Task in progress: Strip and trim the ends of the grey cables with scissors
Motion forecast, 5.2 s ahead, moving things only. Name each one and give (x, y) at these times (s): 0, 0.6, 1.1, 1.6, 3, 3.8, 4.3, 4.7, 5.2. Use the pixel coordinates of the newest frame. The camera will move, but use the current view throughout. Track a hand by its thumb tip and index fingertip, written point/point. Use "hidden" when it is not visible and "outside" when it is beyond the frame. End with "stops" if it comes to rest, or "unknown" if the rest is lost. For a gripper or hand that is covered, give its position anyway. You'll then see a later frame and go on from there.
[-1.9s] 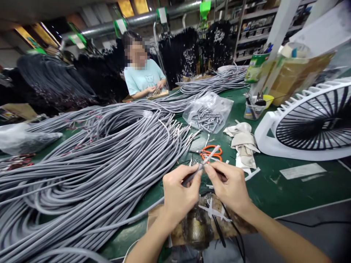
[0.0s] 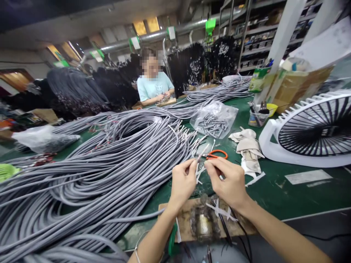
grey cable: (196, 161) (201, 163) (197, 157) (200, 162) (198, 164) (195, 167) (195, 168) (195, 173) (205, 167)
left hand: (197, 160)/(202, 169) (202, 166)/(205, 163) (196, 160)/(200, 161) (197, 162)/(203, 169) (201, 163)/(203, 165) (201, 167)/(202, 162) (202, 167)/(203, 164) (204, 169)/(206, 166) (204, 172)/(209, 166)
right hand: (208, 172)/(205, 176) (205, 163)/(205, 173) (204, 188)/(198, 190) (209, 164)/(207, 169) (217, 155)/(215, 156) (211, 167)/(209, 167) (212, 166)/(209, 168) (207, 165)/(209, 176) (214, 160)/(213, 170)

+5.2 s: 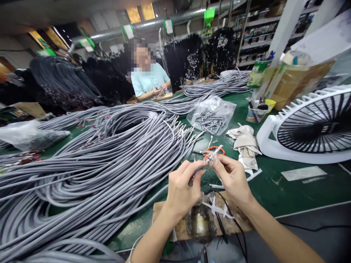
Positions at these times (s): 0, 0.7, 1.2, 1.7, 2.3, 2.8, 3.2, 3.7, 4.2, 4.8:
grey cable: (202, 167) (210, 168) (208, 173) (212, 173) (201, 170) (184, 152) (196, 160) (199, 163) (203, 170) (199, 165)
thin black pick tool: hidden hidden hidden hidden hidden (221, 210) (218, 171) (243, 171) (236, 171) (229, 170)
left hand: (201, 171)/(207, 165) (200, 178)/(214, 182) (208, 178)/(201, 191) (207, 183)/(198, 206) (205, 171)/(200, 165) (190, 154)/(191, 161) (199, 162)/(199, 161) (203, 166)/(203, 161) (205, 172)/(210, 167) (197, 168)/(203, 161)
right hand: (212, 159)/(210, 169) (220, 151)/(225, 164) (219, 153)/(221, 166) (249, 136)/(245, 147) (204, 164)/(209, 151) (199, 196)/(202, 182) (207, 165)/(204, 160) (227, 158)/(225, 156) (216, 160)/(211, 161) (209, 163)/(212, 170)

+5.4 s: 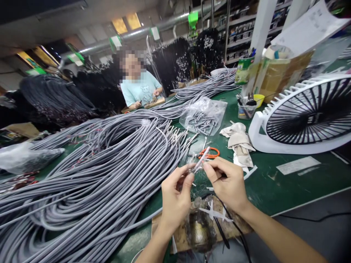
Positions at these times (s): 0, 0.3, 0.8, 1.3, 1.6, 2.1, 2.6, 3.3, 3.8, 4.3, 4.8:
grey cable: (192, 172) (191, 174) (180, 163) (190, 167) (193, 175) (191, 177) (186, 184) (187, 170) (192, 173) (193, 176) (191, 172)
thin black pick tool: (219, 178) (233, 159) (217, 212) (215, 175) (216, 199) (212, 190) (217, 196) hidden hidden hidden hidden
left hand: (192, 175)/(195, 166) (191, 175)/(189, 166) (181, 163)/(184, 160) (193, 171)/(193, 162) (195, 176)/(201, 171) (193, 176)/(196, 170) (180, 166)/(180, 169) (190, 171)/(192, 164) (193, 176)/(197, 168) (193, 176)/(199, 172) (193, 173)/(197, 164)
right hand: (205, 166)/(205, 174) (210, 155)/(206, 152) (195, 199)/(191, 207) (202, 166)/(200, 162) (200, 183)/(198, 186) (200, 173)/(193, 171) (199, 179)/(191, 178) (213, 160)/(213, 152) (204, 168)/(203, 170) (202, 172)/(201, 177) (197, 177)/(197, 171)

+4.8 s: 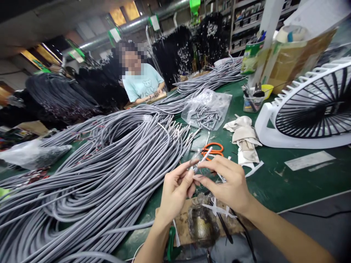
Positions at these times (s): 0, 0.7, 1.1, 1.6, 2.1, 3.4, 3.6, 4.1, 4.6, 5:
grey cable: (193, 169) (196, 170) (190, 166) (187, 178) (198, 176) (199, 159) (204, 160) (199, 160) (199, 161) (203, 163)
thin black pick tool: hidden (220, 171) (218, 174) (215, 179) hidden hidden hidden hidden hidden hidden
left hand: (194, 170)/(199, 160) (197, 173)/(198, 159) (194, 170)/(199, 167) (185, 164)/(188, 170) (207, 176)/(207, 174) (200, 157)/(205, 152) (204, 160)/(208, 154) (200, 159)/(205, 153) (202, 163)/(205, 154) (204, 163)/(209, 158)
right hand: (199, 174)/(199, 168) (206, 161)/(206, 166) (210, 160)/(211, 157) (198, 171)/(196, 174) (209, 156)/(205, 159) (212, 163)/(212, 174) (212, 164)/(212, 175) (211, 164)/(211, 176) (211, 165)/(212, 177) (221, 157)/(214, 156)

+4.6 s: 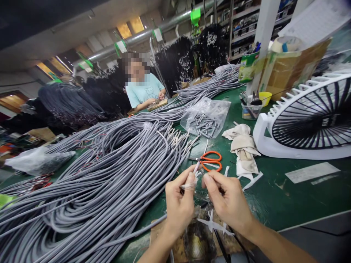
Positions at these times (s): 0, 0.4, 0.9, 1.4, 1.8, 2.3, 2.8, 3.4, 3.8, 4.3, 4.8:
grey cable: (194, 174) (197, 176) (194, 177) (197, 178) (197, 178) (195, 179) (195, 177) (203, 190) (196, 183) (198, 183) (195, 179)
left hand: (195, 177)/(200, 166) (197, 177)/(204, 171) (197, 180)/(202, 173) (197, 182)/(201, 176) (197, 180)/(202, 175) (196, 182)/(202, 179) (196, 180)/(202, 181) (201, 189)/(209, 186) (196, 186)/(203, 184) (198, 186)/(204, 183) (195, 181)/(200, 176)
right hand: (205, 179)/(206, 191) (215, 171)/(208, 170) (212, 168)/(210, 166) (215, 169)/(214, 168) (213, 171)/(211, 172) (206, 176)/(209, 184) (212, 175)/(204, 172) (214, 172)/(209, 172) (214, 180)/(206, 179) (214, 180)/(207, 181) (205, 184)/(204, 189)

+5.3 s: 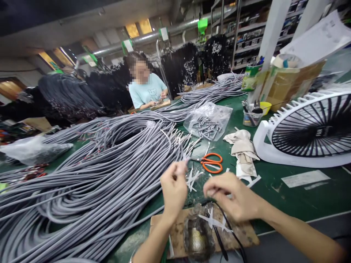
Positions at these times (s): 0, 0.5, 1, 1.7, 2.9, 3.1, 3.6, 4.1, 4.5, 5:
grey cable: (182, 165) (190, 171) (186, 167) (188, 169) (192, 173) (201, 176) (195, 170) (209, 184) (200, 177) (198, 173)
thin black pick tool: hidden (214, 171) hidden hidden hidden hidden (210, 159) (211, 159) (213, 159) (214, 160)
left hand: (185, 165)/(187, 176) (191, 168)/(193, 183) (187, 170)/(193, 163) (188, 169)/(196, 163) (192, 171)/(202, 173) (203, 179)/(208, 178) (194, 168)/(199, 177) (209, 185)/(216, 186) (199, 181)/(204, 177) (198, 175)/(201, 177)
right hand: (209, 189)/(207, 195) (201, 172)/(199, 160) (197, 173)/(198, 184) (199, 173)/(198, 182) (205, 168)/(199, 167) (207, 169)/(211, 177) (208, 161)/(209, 166) (213, 151)/(214, 158) (205, 176)/(207, 180) (206, 168)/(213, 176)

